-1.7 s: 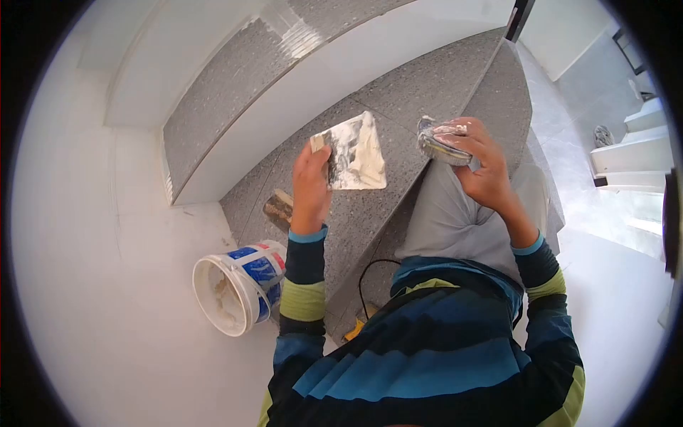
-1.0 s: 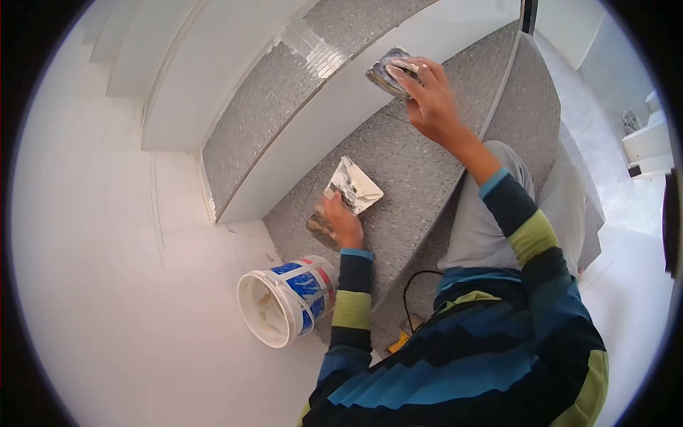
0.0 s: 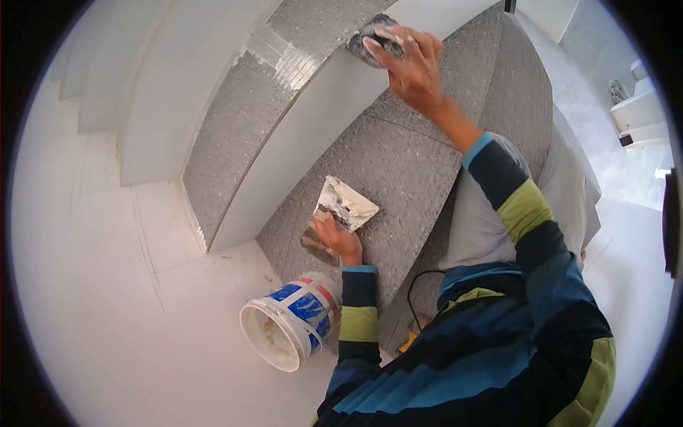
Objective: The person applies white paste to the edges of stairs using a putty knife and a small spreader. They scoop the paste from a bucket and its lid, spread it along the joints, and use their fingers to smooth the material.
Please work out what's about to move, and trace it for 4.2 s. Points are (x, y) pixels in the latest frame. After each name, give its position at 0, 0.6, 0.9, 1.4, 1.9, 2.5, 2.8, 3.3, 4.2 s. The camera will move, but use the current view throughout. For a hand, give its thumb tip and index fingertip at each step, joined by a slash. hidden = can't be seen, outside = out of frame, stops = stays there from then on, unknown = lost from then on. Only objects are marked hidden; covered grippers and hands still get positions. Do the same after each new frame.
small dark spreader: (375, 41) (402, 23) (415, 17) (439, 7) outside outside outside outside outside
right hand: (396, 55)/(369, 45) (419, 39)/(396, 25) (434, 35)/(408, 20) (454, 21)/(431, 6) (461, 7)/outside (484, 3)/outside outside outside outside

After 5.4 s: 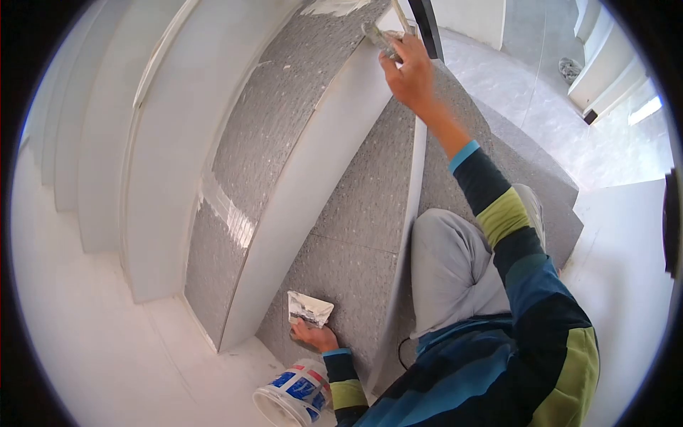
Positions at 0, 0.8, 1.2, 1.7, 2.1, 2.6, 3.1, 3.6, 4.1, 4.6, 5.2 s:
wide paste-covered putty knife: (309, 310) (315, 331) (333, 352) (338, 348) (334, 351) (333, 352) (330, 355) (337, 347) (331, 352) (335, 350) (338, 346)
small dark spreader: (382, 42) (274, 265) (254, 260) (257, 264) (243, 277) (243, 276) (267, 261) (244, 282) (233, 261) (288, 209) (273, 207)
left hand: (299, 318)/(295, 307) (302, 339)/(296, 324) (320, 361)/(314, 347) (323, 356)/(319, 345) (321, 358)/(319, 347) (321, 360)/(322, 349) (316, 361)/(315, 349) (326, 357)/(324, 348) (317, 361)/(313, 349) (322, 359)/(315, 346) (328, 357)/(317, 350)
right hand: (384, 51)/(386, 34) (291, 271)/(272, 262) (271, 261)/(248, 266) (269, 264)/(250, 271) (257, 279)/(236, 286) (261, 279)/(240, 283) (280, 261)/(260, 267) (260, 273)/(243, 288) (230, 243)/(224, 255) (307, 215)/(284, 212) (292, 213)/(269, 215)

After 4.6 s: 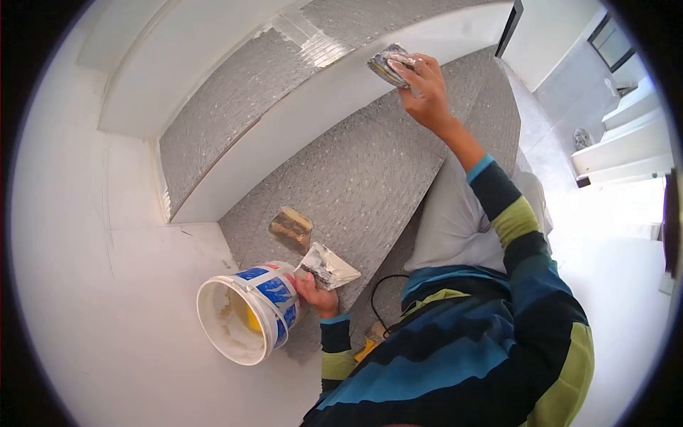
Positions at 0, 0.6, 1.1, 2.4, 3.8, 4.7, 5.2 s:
wide paste-covered putty knife: (328, 267) (326, 268) (327, 266) (222, 340) (242, 349) (67, 234) (83, 158)
small dark spreader: (391, 66) (375, 58) (408, 43) (261, 276) (359, 224) (132, 23) (130, 44)
white bucket with blue and red label: (249, 312) (249, 312) (249, 312) (257, 294) (293, 257) (161, 148) (155, 112)
left hand: (308, 275)/(302, 257) (311, 278)/(297, 267) (307, 274)/(302, 257) (212, 349)/(212, 333) (208, 352)/(210, 318) (54, 249)/(56, 218) (73, 174)/(81, 151)
right hand: (400, 83)/(390, 64) (383, 76)/(372, 60) (396, 52)/(408, 41) (263, 257)/(253, 262) (385, 184)/(354, 187) outside/(139, 13) (138, 24)/(137, 33)

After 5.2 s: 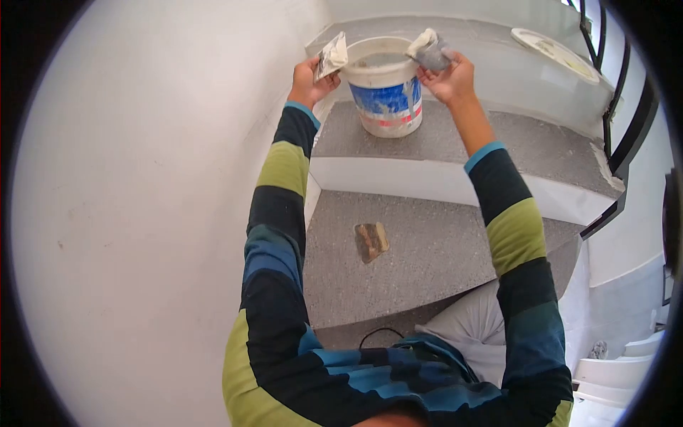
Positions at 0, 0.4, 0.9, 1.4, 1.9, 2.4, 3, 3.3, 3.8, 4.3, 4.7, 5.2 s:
wide paste-covered putty knife: (332, 57) (350, 209) (379, 246) (364, 226) (359, 223) (335, 224) stops
small dark spreader: (430, 50) (501, 177) (496, 255) (390, 222) (361, 222) (378, 181) (380, 178) (386, 179) (406, 171) (409, 181) (407, 182) (401, 154)
white bucket with blue and red label: (384, 86) (382, 131) stops
left hand: (317, 54)/(334, 51) (332, 187)/(350, 184) (373, 231)/(384, 229) (351, 214)/(360, 211) (347, 213)/(355, 210) (326, 211)/(340, 206) stops
right hand: (447, 50)/(434, 47) (518, 179)/(504, 162) (509, 256)/(503, 243) (396, 229)/(389, 214) (380, 228)/(363, 220) (383, 193)/(369, 177) (384, 190)/(371, 175) (389, 190)/(377, 177) (408, 185)/(396, 172) (414, 193)/(399, 180) (414, 194)/(398, 181) (410, 155)/(403, 153)

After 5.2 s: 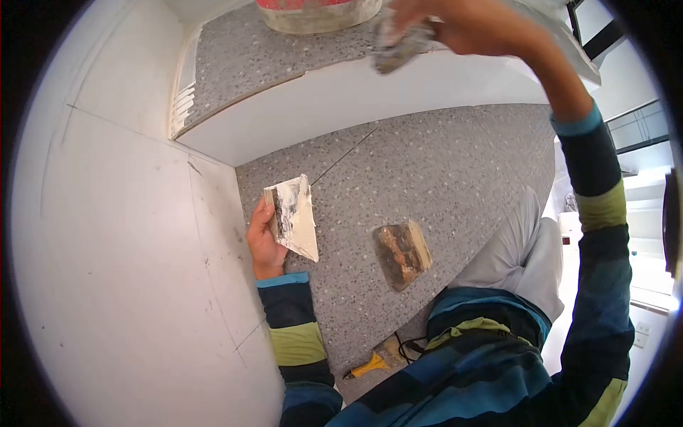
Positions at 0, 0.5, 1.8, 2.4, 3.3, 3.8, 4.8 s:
wide paste-covered putty knife: (292, 217) (293, 220) (288, 221) (285, 218) (281, 220) (291, 217) (297, 270)
small dark spreader: (401, 45) (484, 117) (428, 86) (462, 86) (507, 81) (506, 72) (266, 117)
left hand: (268, 204)/(282, 182) (265, 204)/(281, 184) (267, 207)/(279, 185) (259, 199)/(272, 185) (260, 205)/(270, 187) (265, 202)/(280, 182) (276, 237)/(297, 240)
right hand: (425, 44)/(406, 43) (485, 138)/(485, 112) (430, 107)/(419, 86) (469, 104)/(462, 84) (509, 96)/(508, 79) (492, 74)/(497, 73) (277, 134)/(243, 125)

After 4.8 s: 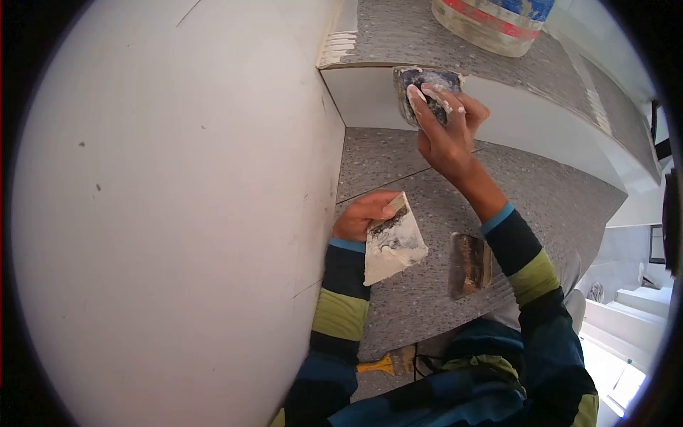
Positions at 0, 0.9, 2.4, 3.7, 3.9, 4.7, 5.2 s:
wide paste-covered putty knife: (394, 240) (416, 188) (373, 240) (370, 237) stops
small dark spreader: (427, 95) (459, 206) (355, 91) (403, 102) (406, 92) (458, 98) (460, 118)
left hand: (391, 202)/(402, 214) (396, 169)/(408, 161) (366, 207)/(388, 218) (366, 203)/(384, 213) (367, 205)/(383, 215) (373, 202)/(387, 209) (374, 198)/(386, 208)
right hand: (425, 114)/(409, 91) (487, 208)/(461, 204) (357, 115)/(334, 95) (408, 120)/(386, 102) (414, 115)/(393, 96) (461, 121)/(444, 102) (467, 133)/(446, 119)

